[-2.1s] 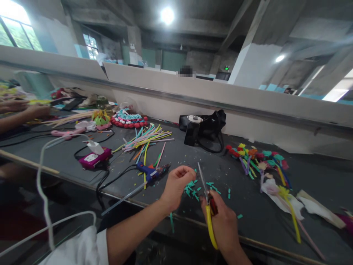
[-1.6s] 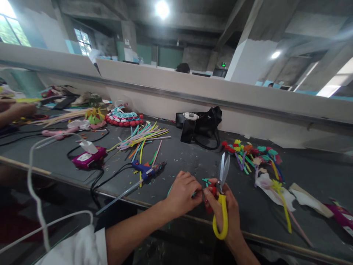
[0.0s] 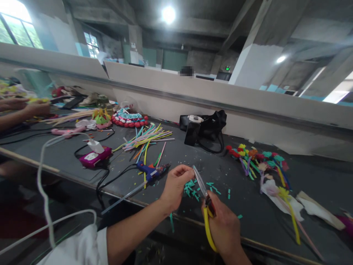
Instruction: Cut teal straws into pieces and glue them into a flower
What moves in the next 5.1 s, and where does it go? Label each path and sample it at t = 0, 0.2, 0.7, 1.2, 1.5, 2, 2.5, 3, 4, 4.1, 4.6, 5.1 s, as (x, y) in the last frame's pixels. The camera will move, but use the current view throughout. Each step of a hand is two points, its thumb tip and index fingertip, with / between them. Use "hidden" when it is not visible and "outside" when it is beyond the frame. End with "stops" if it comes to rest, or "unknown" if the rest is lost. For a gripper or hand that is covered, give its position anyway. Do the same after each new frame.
yellow and red handled scissors: (207, 201) (207, 200) (219, 199) (246, 205) (248, 205) (232, 198) (209, 202) (207, 203) (217, 199) (216, 199) (217, 199) (221, 197)
short teal straw piece: hidden hidden hidden hidden hidden (211, 178) (195, 170) (194, 171) (201, 199) stops
left hand: (196, 173)/(193, 175) (195, 172)/(194, 174) (192, 175)/(193, 179) (201, 185)/(201, 185) (218, 190)/(213, 191) (212, 180)/(212, 182) (196, 175)/(194, 174) (196, 176)/(193, 175) (198, 204)/(200, 203) (199, 205)/(200, 203) (198, 204)/(201, 205) (200, 200)/(202, 200)
right hand: (208, 203)/(206, 192) (209, 204)/(206, 192) (215, 197)/(215, 193) (238, 201)/(239, 197) (243, 203)/(241, 199) (225, 196)/(224, 192) (207, 203)/(206, 193) (206, 205)/(205, 196) (207, 195)/(209, 188) (208, 196)/(208, 188) (206, 197)/(207, 187) (209, 195)/(211, 186)

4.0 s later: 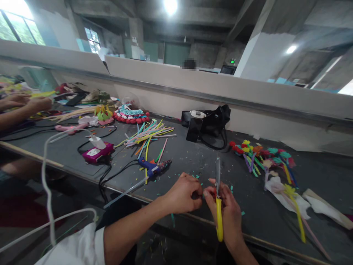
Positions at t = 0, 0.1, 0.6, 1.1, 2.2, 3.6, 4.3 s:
yellow and red handled scissors: (218, 196) (217, 196) (218, 195) (222, 194) (205, 201) (203, 201) (212, 200)
short teal straw piece: (202, 195) (203, 194) (202, 195) (204, 193) (193, 167) (193, 166) (200, 176)
left hand: (199, 200)/(201, 200) (199, 201)/(201, 200) (199, 200)/(202, 201) (201, 196)/(202, 197) (193, 171)/(191, 171) (194, 169)/(192, 171) (200, 182)/(199, 182)
right hand: (209, 192)/(210, 185) (209, 192)/(209, 184) (207, 194)/(208, 183) (210, 191)/(213, 183) (200, 200)/(202, 191) (199, 200)/(199, 194) (203, 196)/(204, 192)

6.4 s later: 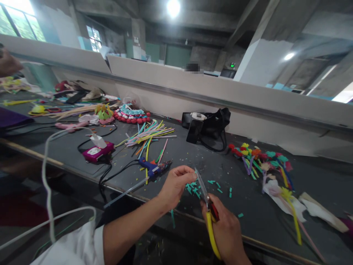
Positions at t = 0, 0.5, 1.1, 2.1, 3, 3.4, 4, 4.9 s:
yellow and red handled scissors: (208, 204) (210, 205) (210, 204) (211, 204) (246, 216) (242, 212) (210, 199) (210, 200)
short teal straw piece: hidden hidden hidden hidden hidden (215, 179) (197, 165) (198, 168)
left hand: (198, 176)/(195, 177) (196, 175)/(197, 176) (198, 177)/(198, 176) (199, 177)/(197, 179) (211, 180)/(211, 183) (212, 180)/(212, 181) (198, 169)/(196, 170) (199, 172)/(198, 172)
right hand: (206, 204)/(205, 196) (204, 203)/(205, 196) (208, 204)/(206, 196) (207, 203)/(206, 200) (238, 212)/(236, 207) (235, 209)/(233, 203) (208, 200)/(207, 191) (210, 203)/(208, 193)

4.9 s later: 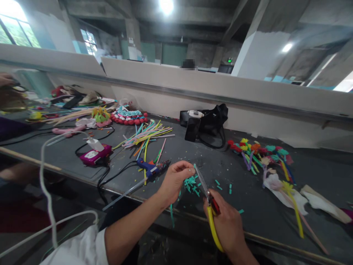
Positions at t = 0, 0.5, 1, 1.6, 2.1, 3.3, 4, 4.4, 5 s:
yellow and red handled scissors: (209, 198) (216, 201) (215, 200) (215, 197) (205, 201) (217, 206) (223, 198) (207, 203) (203, 202)
short teal straw piece: (195, 166) (198, 188) (202, 196) (201, 182) (190, 168) (201, 196) (208, 200) (191, 170) (190, 168)
left hand: (196, 171)/(194, 171) (198, 192)/(197, 192) (198, 198)/(200, 199) (198, 185)/(198, 188) (191, 172)/(189, 172) (199, 199)/(200, 200) (204, 205)/(207, 209) (192, 173)/(190, 173) (191, 172)/(190, 174)
right hand: (209, 201)/(207, 191) (207, 196)/(209, 187) (207, 194)/(207, 187) (206, 193)/(208, 186) (200, 200)/(201, 193) (205, 199)/(208, 191) (211, 193)/(212, 188) (199, 202)/(202, 195) (199, 201)/(200, 193)

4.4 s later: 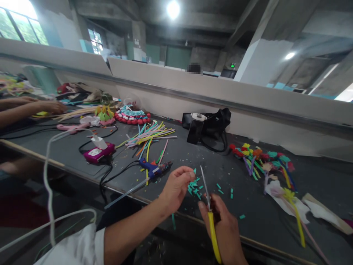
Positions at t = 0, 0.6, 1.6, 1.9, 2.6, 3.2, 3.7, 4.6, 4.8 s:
yellow and red handled scissors: (209, 206) (205, 204) (224, 210) (224, 204) (206, 205) (205, 206) (226, 206) (264, 220) (262, 217)
short teal straw piece: (195, 172) (194, 170) (208, 204) (210, 205) (194, 171) (195, 170) (192, 170) hidden hidden
left hand: (196, 175)/(193, 175) (195, 174)/(194, 176) (209, 208)/(206, 208) (205, 208)/(207, 210) (194, 174)/(193, 176) (195, 175)/(194, 176) (190, 172)/(191, 175) (225, 187)/(225, 191) (224, 189)/(224, 195)
right hand: (202, 204)/(205, 198) (202, 203)/(202, 195) (213, 201)/(214, 194) (214, 198)/(216, 192) (200, 204)/(202, 196) (201, 205)/(201, 198) (215, 202)/(216, 199) (251, 214)/(246, 211) (248, 212)/(244, 209)

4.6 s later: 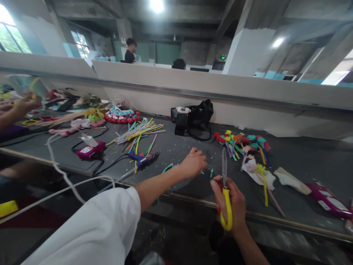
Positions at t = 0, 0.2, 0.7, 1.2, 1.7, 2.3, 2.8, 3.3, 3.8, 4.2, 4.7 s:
yellow and red handled scissors: (224, 186) (223, 185) (198, 179) (187, 182) (189, 184) (195, 182) (195, 179) (198, 178) (196, 179) (197, 178) (197, 175)
short teal straw piece: hidden hidden (172, 150) (171, 153) (174, 155) (179, 167) (184, 184) (186, 185) (185, 185) (185, 184) (187, 180)
left hand: (202, 168)/(203, 171) (203, 170)/(202, 175) (173, 151)/(173, 151) (172, 156)/(171, 157) (176, 158)/(174, 160) (178, 172)/(178, 171) (183, 185)/(183, 186) (128, 157)/(133, 155) (132, 163)/(133, 166) (140, 156)/(144, 153) (184, 182)/(185, 184)
right hand: (214, 183)/(214, 183) (212, 181)/(212, 181) (190, 179)/(194, 176) (181, 181)/(186, 176) (185, 184)/(189, 178) (185, 179)/(191, 176) (185, 176)/(189, 173) (187, 176)/(192, 173) (185, 177)/(191, 172) (186, 176)/(191, 172) (187, 173)/(192, 169)

